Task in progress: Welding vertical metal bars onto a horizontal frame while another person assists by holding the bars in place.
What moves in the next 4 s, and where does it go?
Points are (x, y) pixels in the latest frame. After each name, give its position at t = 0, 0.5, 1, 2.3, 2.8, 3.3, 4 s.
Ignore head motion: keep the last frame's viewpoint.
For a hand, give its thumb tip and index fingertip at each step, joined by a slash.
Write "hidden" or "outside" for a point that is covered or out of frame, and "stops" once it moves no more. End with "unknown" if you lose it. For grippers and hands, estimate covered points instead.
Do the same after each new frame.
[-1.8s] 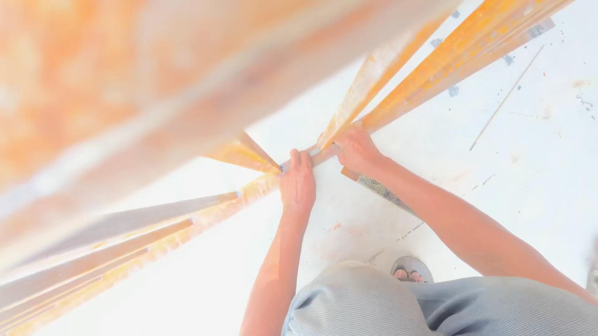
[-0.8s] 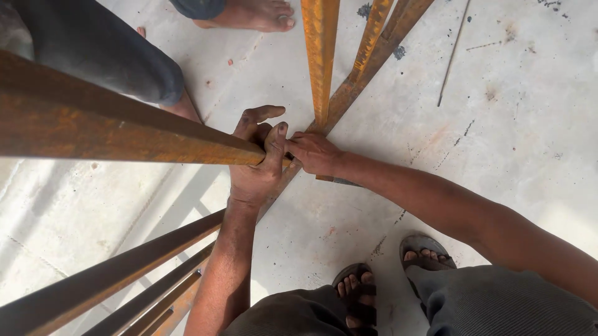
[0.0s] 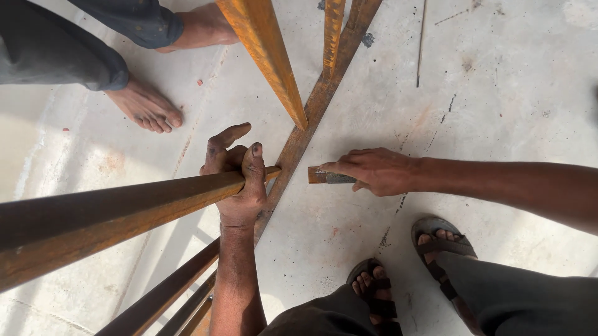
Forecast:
rusty square steel tube: (121, 222) (141, 233) (157, 229) (193, 208) (189, 204) (192, 206) (190, 213)
flat dark metal bar with rusty ends: (360, 174) (383, 177) stops
left hand: (258, 142)/(244, 129) (256, 149)/(249, 162) (262, 150)/(250, 149) (260, 142)/(240, 130) stops
right hand: (355, 191)/(322, 165) (292, 176)/(265, 156) (287, 172)/(260, 153) unknown

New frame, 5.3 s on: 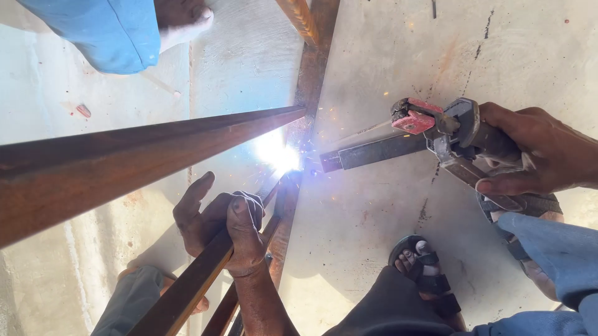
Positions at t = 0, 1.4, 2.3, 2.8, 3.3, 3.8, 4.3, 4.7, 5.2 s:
rusty square steel tube: (194, 282) (186, 285) outside stops
flat dark metal bar with rusty ends: (392, 147) (392, 147) (392, 147) (394, 176) (420, 128) (419, 125) (421, 130) (418, 127) (421, 149)
pink and black electrode holder with rod: (455, 133) (551, 129) hidden hidden hidden hidden hidden hidden hidden
small grey metal spacer: (276, 201) (276, 201) (282, 206) (280, 214) (324, 208) (290, 161) (280, 162) (282, 155) (282, 156)
left hand: (237, 198)/(235, 197) (226, 213)/(195, 197) (289, 225)/(278, 218) (288, 226)/(277, 220) (323, 227)/(319, 226) (298, 178)/(284, 165) (288, 184)/(278, 173) (290, 175)/(277, 166) (290, 180)/(278, 172)
right hand: (479, 191)/(467, 134) (555, 184)/(546, 126) outside (428, 196)/(404, 167) (457, 134)/(419, 121) (456, 123)/(421, 108) (459, 122)/(420, 107) (457, 118)/(420, 102) (313, 153)/(282, 138)

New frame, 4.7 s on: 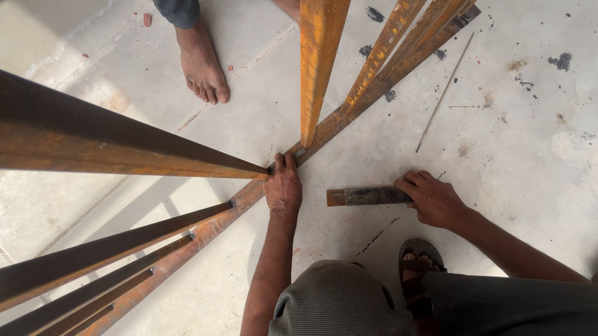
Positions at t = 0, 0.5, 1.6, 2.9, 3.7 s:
rusty square steel tube: (318, 65) (318, 65) (230, 42) (219, 53) (211, 106)
flat dark metal bar with rusty ends: (389, 195) (396, 206) stops
left hand: (289, 173)/(286, 160) (287, 175)/(284, 164) (335, 114)/(330, 99) (341, 116)/(336, 97) (345, 121)/(336, 104)
right hand: (410, 206)/(396, 183) (323, 162)/(314, 140) (308, 141)/(306, 136) (304, 167)/(302, 140) (313, 162)/(306, 144)

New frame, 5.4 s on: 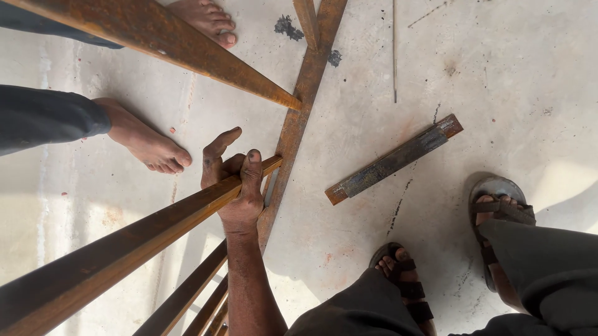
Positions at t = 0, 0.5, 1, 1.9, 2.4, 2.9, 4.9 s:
rusty square steel tube: (131, 247) (133, 251) (137, 241) (144, 252) (145, 251) (147, 246) (119, 228)
pink and black electrode holder with rod: hidden hidden (506, 137) (431, 152) (428, 154) (431, 157) hidden
left hand: (255, 148)/(236, 136) (256, 150)/(240, 138) (264, 148)/(245, 135) (259, 152)/(240, 139) (261, 150)/(242, 138) (263, 155)/(252, 162) (254, 155)/(236, 143)

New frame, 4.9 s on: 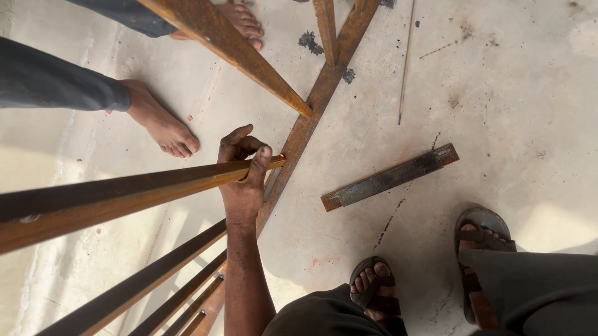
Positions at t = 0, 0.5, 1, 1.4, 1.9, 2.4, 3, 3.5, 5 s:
rusty square steel tube: (131, 193) (139, 258) stops
flat dark metal bar with rusty ends: (391, 177) (391, 177) (391, 177) (391, 177) (383, 180) (390, 190) (438, 151) (437, 145) (428, 164)
small grey metal spacer: (270, 184) (270, 184) (270, 184) (268, 177) (328, 188) (343, 232) (391, 245) (283, 154) hidden
left hand: (269, 145)/(253, 131) (280, 174)/(251, 146) (290, 199)/(262, 182) (279, 186)/(269, 180) (328, 199)/(320, 194) (347, 239)/(349, 226) (387, 255)/(385, 241) (288, 161)/(282, 149) (283, 166)/(272, 157)

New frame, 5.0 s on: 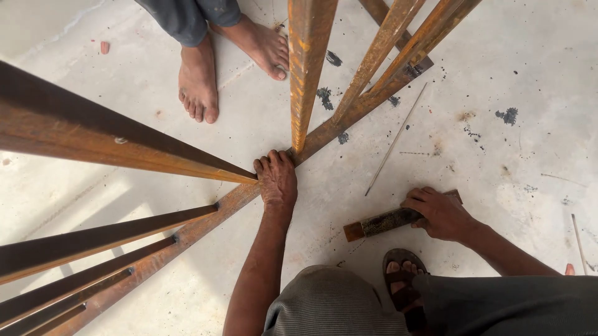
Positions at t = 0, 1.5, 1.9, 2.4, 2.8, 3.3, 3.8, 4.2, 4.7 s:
rusty square steel tube: (307, 70) (346, 56) (357, 44) (341, 18) (327, 17) (319, 24) (310, 32) (313, 29) (320, 27)
flat dark metal bar with rusty ends: (404, 216) (400, 218) (400, 218) (419, 182) (391, 186) (340, 198) (346, 197) (343, 201) (343, 201)
left hand: (282, 174)/(278, 161) (347, 121)/(340, 124) (358, 121)/(352, 120) (355, 118)/(349, 120) (342, 115)/(344, 111) (343, 125)/(347, 113) (342, 127)/(348, 109) stops
right hand: (414, 228)/(402, 204) (312, 143)/(303, 132) (329, 214)/(328, 183) (394, 195)/(387, 181) (379, 175)/(368, 173) (327, 177)/(320, 184) (330, 177)/(323, 185) (327, 177)/(323, 187) (319, 180)/(316, 189)

